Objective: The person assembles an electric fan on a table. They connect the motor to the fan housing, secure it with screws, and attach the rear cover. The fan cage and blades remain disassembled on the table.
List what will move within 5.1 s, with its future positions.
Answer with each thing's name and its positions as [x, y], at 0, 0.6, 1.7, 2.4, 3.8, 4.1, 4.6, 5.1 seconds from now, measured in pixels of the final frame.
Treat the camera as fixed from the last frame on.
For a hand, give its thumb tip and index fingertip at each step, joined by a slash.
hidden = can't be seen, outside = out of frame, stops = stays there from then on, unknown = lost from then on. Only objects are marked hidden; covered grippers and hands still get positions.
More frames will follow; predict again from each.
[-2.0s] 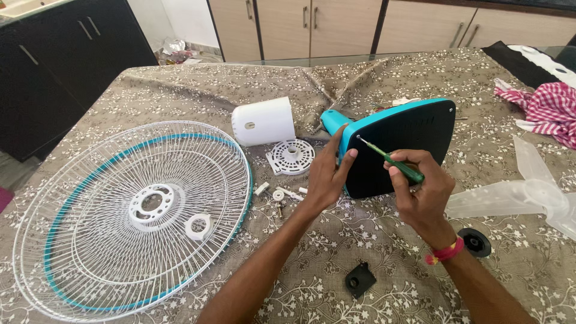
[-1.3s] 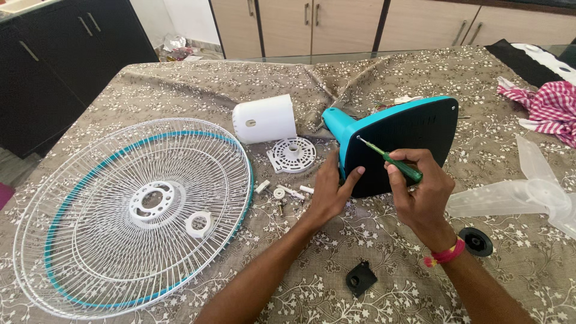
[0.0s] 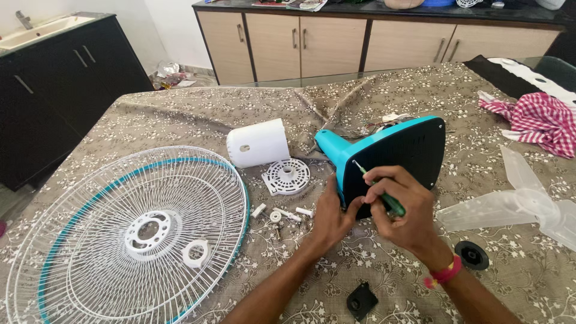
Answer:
green-handled screwdriver: [379, 188] [394, 186] [386, 185] [388, 187] stops
right hand: [371, 197]/[371, 193] [385, 183]/[390, 178] [380, 188]/[395, 187] [391, 187]/[397, 186] [392, 192]/[382, 191] [388, 193]/[404, 170] [390, 190]/[395, 188] [394, 185]/[404, 176]

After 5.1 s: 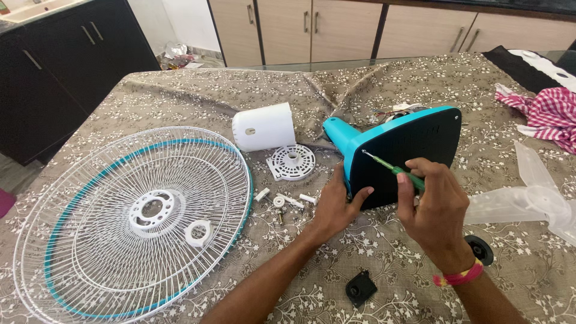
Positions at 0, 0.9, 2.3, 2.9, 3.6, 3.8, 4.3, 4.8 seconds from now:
green-handled screwdriver: [397, 171] [397, 172] [403, 173] [405, 174] [400, 177] [403, 175] [503, 143] [498, 139]
left hand: [373, 190]/[347, 165] [366, 185]/[347, 167] [368, 151]/[356, 148] [369, 174]/[354, 173] [282, 210]/[289, 213] [290, 215]/[290, 211] [342, 172]/[334, 162] [382, 175]/[343, 151]
right hand: [400, 173]/[412, 163] [401, 177]/[406, 168] [404, 175]/[410, 171] [405, 173]/[410, 171] [400, 176]/[407, 173] [405, 174]/[411, 173] [509, 145]/[511, 152] [504, 137]/[509, 139]

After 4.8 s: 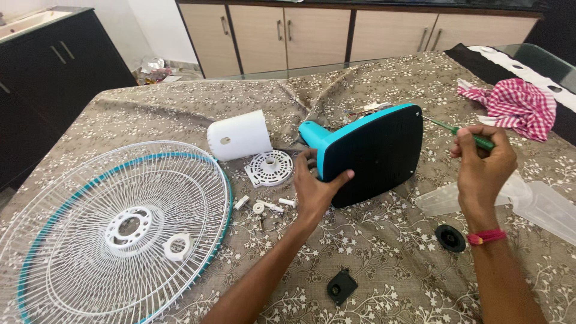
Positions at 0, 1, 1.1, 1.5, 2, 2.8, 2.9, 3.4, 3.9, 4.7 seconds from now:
green-handled screwdriver: [458, 132] [445, 137] [446, 137] [443, 138] [446, 139] [442, 136] stops
left hand: [353, 174]/[316, 153] [346, 181]/[312, 165] [345, 182]/[320, 166] [348, 188]/[326, 174] stops
right hand: [462, 130]/[467, 132] [446, 140]/[449, 139] [446, 140]/[450, 140] [442, 139]/[447, 140] [439, 135]/[448, 138] [441, 135]/[453, 122] [442, 129]/[458, 121] [443, 138]/[445, 132] [444, 129]/[449, 139] [440, 129]/[442, 131]

